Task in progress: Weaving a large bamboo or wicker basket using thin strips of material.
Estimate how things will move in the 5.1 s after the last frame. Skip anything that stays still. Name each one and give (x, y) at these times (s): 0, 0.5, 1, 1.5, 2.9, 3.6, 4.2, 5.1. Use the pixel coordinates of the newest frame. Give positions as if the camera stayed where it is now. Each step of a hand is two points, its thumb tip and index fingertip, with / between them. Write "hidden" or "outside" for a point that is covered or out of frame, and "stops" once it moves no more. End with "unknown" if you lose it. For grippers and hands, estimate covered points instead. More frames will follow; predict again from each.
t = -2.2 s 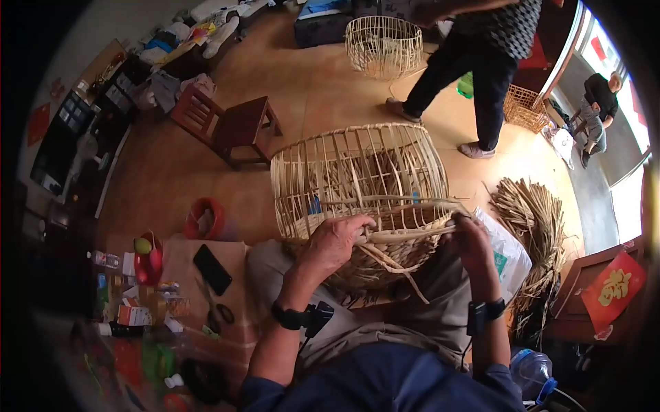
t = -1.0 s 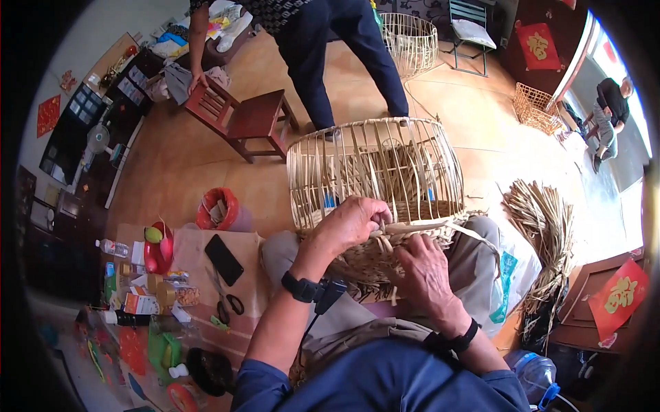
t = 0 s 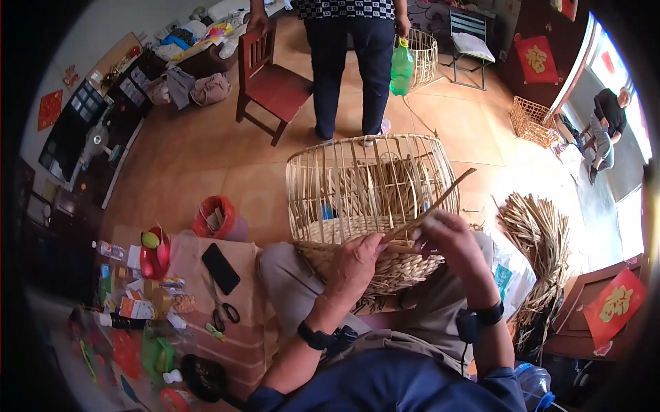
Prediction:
partly woven wicker basket: (371, 209) (373, 207) (368, 207) (370, 207) (392, 203) (387, 200) (389, 199) (407, 203)
left hand: (380, 246)/(379, 240) (377, 243)/(380, 233) (397, 268)/(391, 242) (398, 271)/(391, 241) (336, 231)/(336, 224) (328, 235)/(328, 229) (336, 235)/(338, 229) (434, 289)/(422, 280)
right hand: (428, 217)/(419, 226) (392, 218)/(394, 226) (389, 208)/(393, 208) (403, 221)/(404, 207) (467, 309)/(463, 311) (438, 309)/(438, 309) (491, 297)/(491, 291) (516, 290)/(522, 278)

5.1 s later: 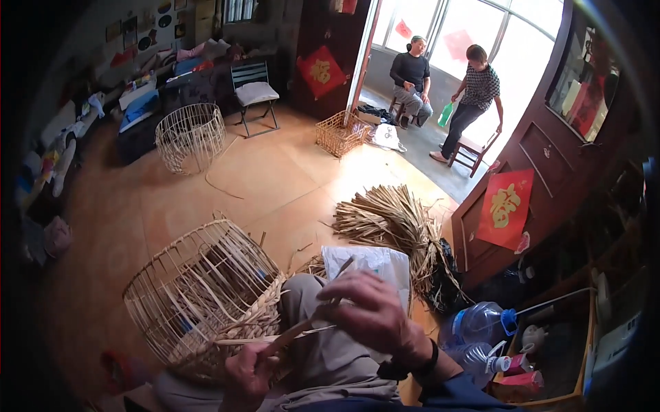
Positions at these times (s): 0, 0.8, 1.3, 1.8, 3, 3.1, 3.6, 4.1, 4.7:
partly woven wicker basket: (206, 299) (198, 308) (197, 311) (193, 313) (197, 310) (198, 310) (192, 315) (199, 310) (198, 307)
dried reed strip: (297, 330) (240, 339) (234, 329) (236, 336) (240, 346) (243, 347) (273, 311) (251, 286) (221, 289)
left hand: (273, 354)/(266, 349) (221, 345)/(215, 335) (218, 335)/(210, 323) (223, 334)/(215, 327) (227, 333)/(226, 323) (228, 334)/(226, 323) (236, 337)/(226, 329) (228, 326)/(223, 329) (236, 333)/(215, 319)
right hand: (332, 321)/(326, 311) (268, 340)/(257, 332) (236, 319)/(239, 313) (239, 322)/(241, 316) (268, 354)/(264, 347) (272, 356)/(267, 348) (362, 259)/(352, 272) (311, 282)/(296, 280) (207, 284)/(211, 287)

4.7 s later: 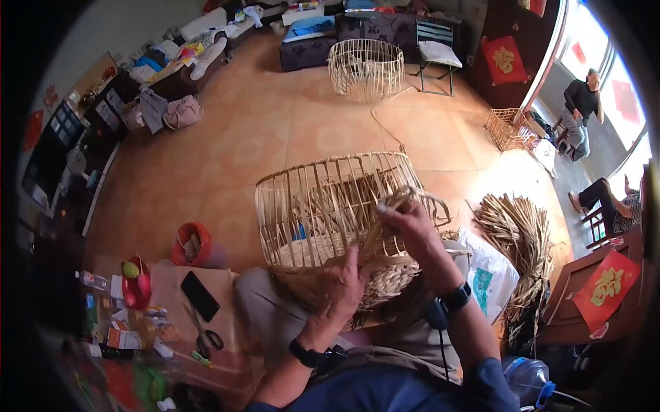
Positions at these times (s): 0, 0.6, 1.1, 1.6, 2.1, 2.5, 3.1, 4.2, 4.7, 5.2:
partly woven wicker basket: (345, 225) (349, 216) (356, 214) (358, 212) (361, 217) (360, 216) (351, 228) (345, 229) stops
left hand: (370, 266)/(358, 243) (357, 276)/(353, 264) (352, 271)/(345, 256) (348, 275)/(335, 270) (309, 276)/(313, 265) (313, 286)/(319, 261) (328, 286)/(332, 264) (330, 272)/(329, 264) (333, 265)/(336, 259) (339, 271)/(339, 266)
right hand: (377, 207)/(376, 212) (336, 229)/(335, 222) (374, 248)/(385, 233) (362, 267)/(376, 265) (345, 275)/(353, 269) (410, 253)/(400, 258) (426, 307)/(430, 296) (347, 274)/(346, 259) (343, 251)/(343, 247) (346, 263)/(344, 246)

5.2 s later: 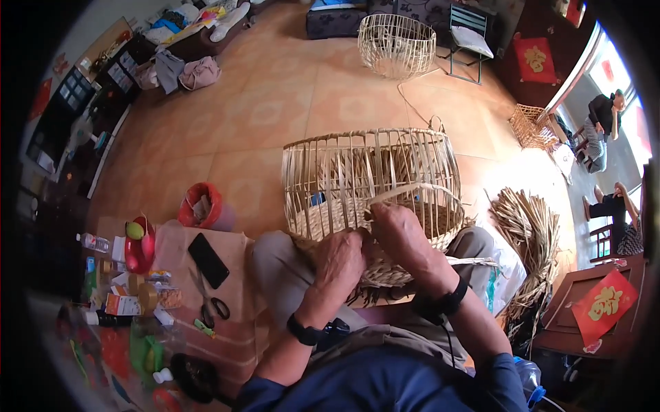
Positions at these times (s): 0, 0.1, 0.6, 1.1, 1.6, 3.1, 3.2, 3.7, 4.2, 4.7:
partly woven wicker basket: (371, 204) (372, 202) (371, 200) (373, 200) (386, 197) (387, 193) (385, 192) (376, 200) stops
long dried reed strip: hidden hidden hidden hidden hidden (513, 261) (525, 255) (515, 309) (470, 336) (446, 247)
left hand: (362, 244)/(362, 239) (364, 242)/(362, 237) (360, 254)/(364, 245) (358, 250)/(370, 238) (341, 240)/(346, 232) (327, 236)/(326, 224) (334, 240)/(331, 229) (355, 244)/(354, 233) (360, 242)/(360, 231) (363, 243)/(363, 232)
right hand: (370, 236)/(370, 218) (371, 236)/(370, 215) (392, 254)/(394, 237) (417, 241)/(411, 252) (481, 253)/(464, 266) (519, 271)/(521, 264) (533, 260)/(532, 255) (480, 261)/(476, 243) (477, 286)/(469, 287) (446, 200)/(456, 201)

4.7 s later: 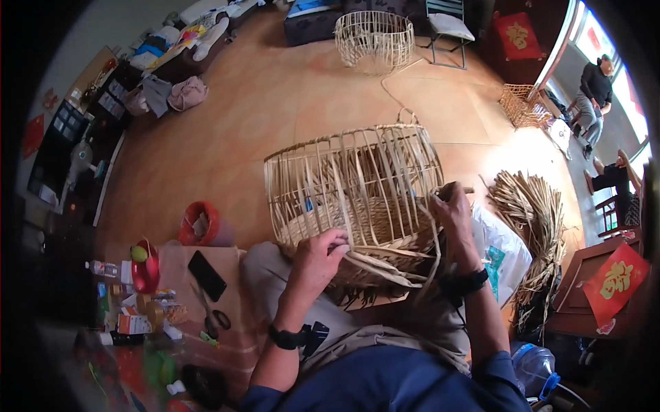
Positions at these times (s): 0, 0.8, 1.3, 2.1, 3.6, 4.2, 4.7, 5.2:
long dried reed strip: (436, 242) (391, 240) (365, 251) (364, 262) (369, 264) (375, 249) (375, 239) (340, 184)
left hand: (345, 247)/(344, 236) (346, 248)/(345, 240) (343, 246)/(344, 233) (340, 252)/(342, 247) (348, 248)/(352, 239) (355, 255)/(356, 241) (351, 248)/(349, 241) (372, 263)/(350, 226)
right hand: (430, 194)/(442, 193) (410, 263)/(411, 248) (382, 257)/(380, 244) (390, 255)/(384, 243) (392, 285)/(398, 278) (397, 261)/(392, 260) (386, 259)/(385, 249) (347, 193)/(348, 196)

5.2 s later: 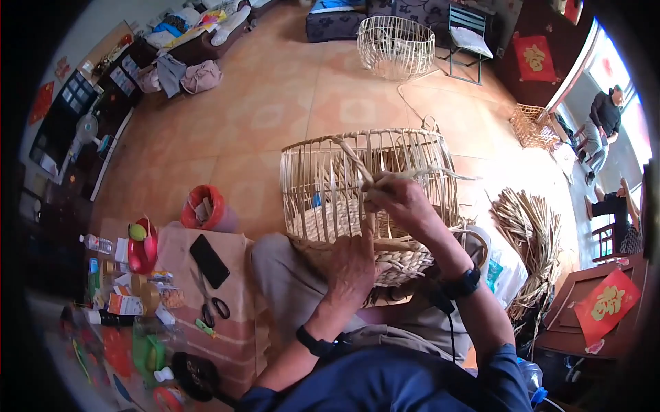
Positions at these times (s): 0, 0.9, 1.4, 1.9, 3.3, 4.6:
partly woven wicker basket: (369, 204) (370, 203) (370, 201) (372, 200) (381, 202) (374, 191)
long dried reed strip: (363, 180) (411, 217) (405, 207) (441, 236) hidden hidden
left hand: (384, 262)/(368, 223) (380, 261)/(377, 241) (374, 246)/(380, 237) (366, 252)/(382, 236) (374, 253)/(370, 231) (359, 248)/(358, 234)
right hand: (372, 190)/(370, 193) (429, 245)/(428, 234) (430, 226)/(431, 236) (434, 265)/(436, 239) (388, 205)/(390, 207) (369, 226)/(371, 216)

